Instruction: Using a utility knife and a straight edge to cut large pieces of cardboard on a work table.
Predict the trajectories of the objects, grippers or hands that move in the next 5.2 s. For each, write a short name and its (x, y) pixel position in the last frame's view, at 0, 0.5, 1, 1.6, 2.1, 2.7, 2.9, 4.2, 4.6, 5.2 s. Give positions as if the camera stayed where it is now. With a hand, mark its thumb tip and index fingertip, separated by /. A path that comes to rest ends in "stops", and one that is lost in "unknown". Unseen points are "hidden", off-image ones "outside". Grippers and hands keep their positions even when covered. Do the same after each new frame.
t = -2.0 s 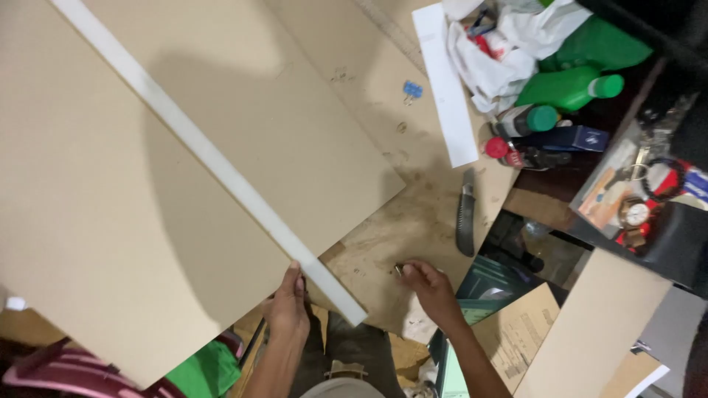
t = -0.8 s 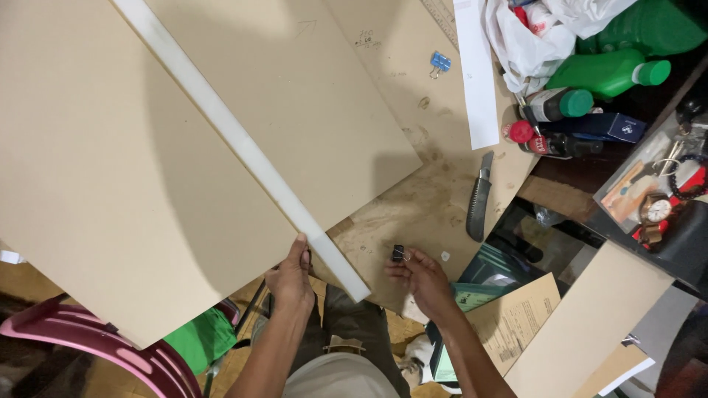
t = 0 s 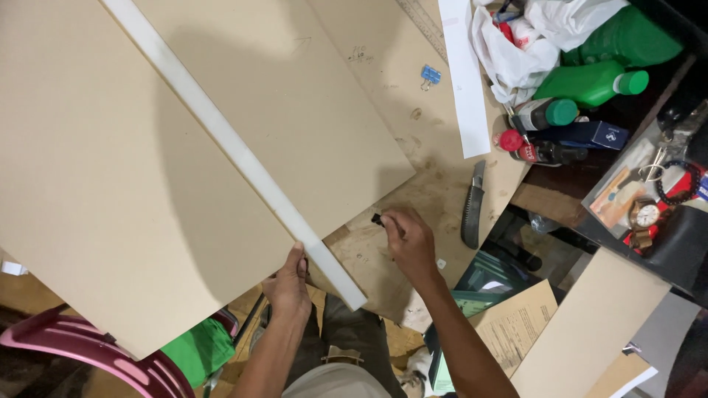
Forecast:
black binder clip: (378, 220) (384, 242) (380, 251) (401, 284) (403, 291) (304, 260) (303, 259) (299, 260) stops
left hand: (304, 246)/(290, 254) (302, 247)/(288, 254) (300, 248)/(286, 255) (296, 243)/(279, 262) (293, 241)/(280, 260) (291, 255)/(277, 265) (292, 257)/(274, 265) (268, 266)/(274, 280) (270, 266)/(278, 279) (268, 268)/(280, 272)
right hand: (383, 215)/(381, 212) (396, 245)/(396, 243) (389, 252)/(389, 252) (402, 295)/(409, 275) (402, 303)/(406, 283) (303, 271)/(308, 240) (295, 271)/(311, 241) (301, 270)/(293, 278) (292, 269)/(284, 273) (290, 274)/(282, 273)

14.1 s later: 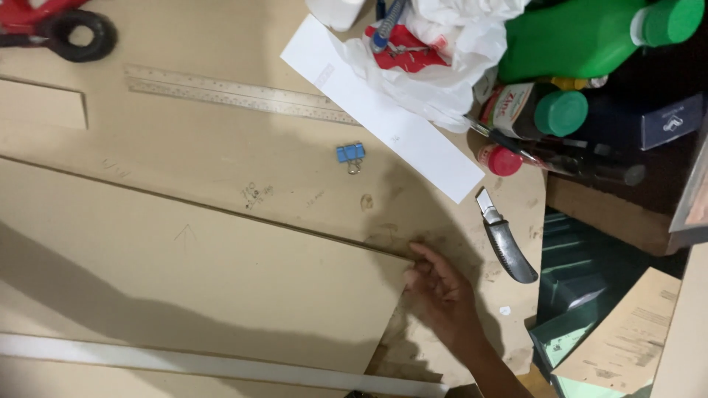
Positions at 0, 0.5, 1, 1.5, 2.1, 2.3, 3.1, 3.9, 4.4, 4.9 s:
blue binder clip: (351, 154) (351, 154) (351, 154) (351, 154) (351, 154) (351, 154) (351, 154) (358, 157) (183, 243) outside
right hand: (409, 279)/(410, 249) (400, 275)/(402, 278) (266, 303)/(260, 273) (56, 303)/(25, 272) (38, 319)/outside (47, 313)/outside (42, 309)/outside (338, 202)/(343, 160) (164, 264)/(163, 260) outside

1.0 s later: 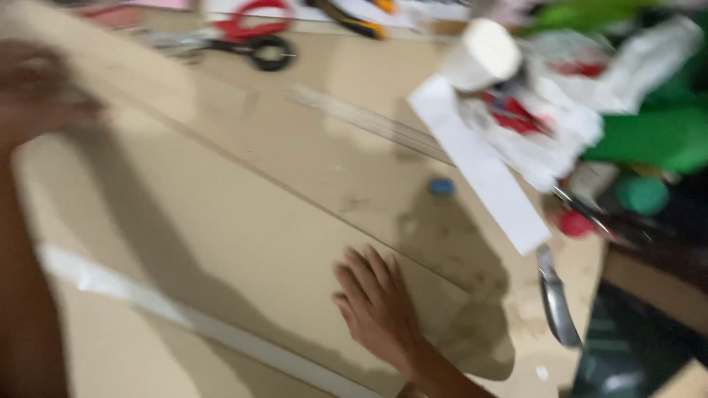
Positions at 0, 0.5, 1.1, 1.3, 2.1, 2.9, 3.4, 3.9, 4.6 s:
blue binder clip: (441, 187) (441, 187) (441, 187) (441, 187) (441, 187) (444, 188) (270, 227) (47, 291) (28, 306)
left hand: (96, 115)/(56, 64) (154, 102)/(67, 42) (23, 247)/outside (35, 235)/outside (53, 221)/(11, 230) (36, 221)/(34, 227) (66, 227)/(30, 218) outside/(9, 307) outside/(11, 307)
right hand: (334, 297)/(337, 268) (158, 252)/(140, 219) (137, 262)/(95, 227) (143, 259)/(112, 222) (139, 255)/(97, 223) (423, 221)/(436, 187) (261, 240)/(258, 236) (20, 319)/(29, 312) (38, 267)/(7, 245)

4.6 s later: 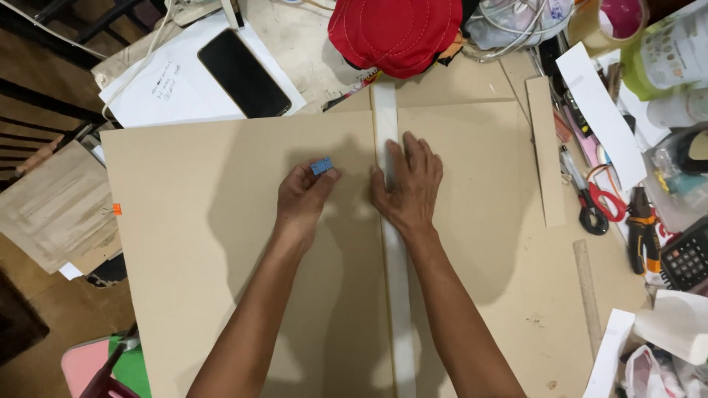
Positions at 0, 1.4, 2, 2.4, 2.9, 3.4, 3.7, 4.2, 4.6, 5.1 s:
blue binder clip: (321, 167) (402, 160) (361, 100) (370, 109) stops
left hand: (333, 170)/(327, 163) (396, 169)/(392, 153) (364, 88)/(360, 84) (373, 97)/(369, 96) (372, 99)/(369, 98) (361, 92)/(360, 98) (371, 85)/(360, 107) (371, 91)/(345, 114) (374, 110)/(359, 102) (412, 211)/(408, 152)
right hand: (376, 168)/(388, 144) (409, 162)/(398, 159) (395, 170)/(403, 143) (392, 170)/(397, 144) (381, 173)/(382, 154) (392, 169)/(394, 152) (392, 171)/(398, 150) (385, 172)/(394, 152) (383, 172)/(393, 152) (473, 193)/(477, 181)

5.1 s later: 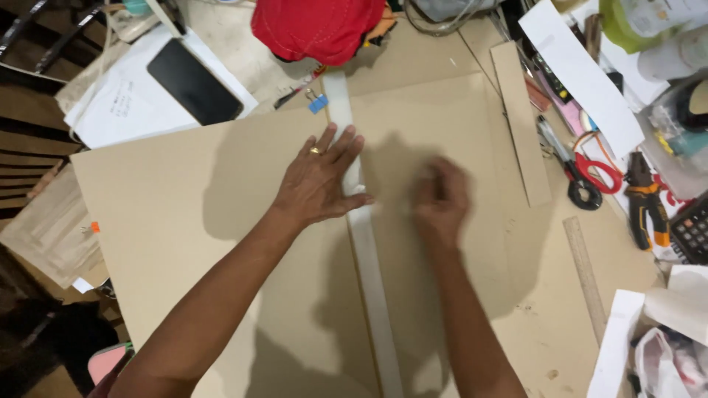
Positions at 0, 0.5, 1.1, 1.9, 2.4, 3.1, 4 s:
left hand: (372, 201)/(362, 140) (364, 238)/(358, 149) (361, 239)/(358, 147) (372, 231)/(361, 150) (366, 218)/(364, 151) (492, 104)/(468, 78) (484, 107)/(459, 61)
right hand: (433, 175)/(436, 162) (492, 192)/(499, 180) (494, 181)/(494, 185) (478, 185)/(488, 176) (490, 177)/(496, 170) (510, 172)/(515, 162) (539, 291)/(538, 276)

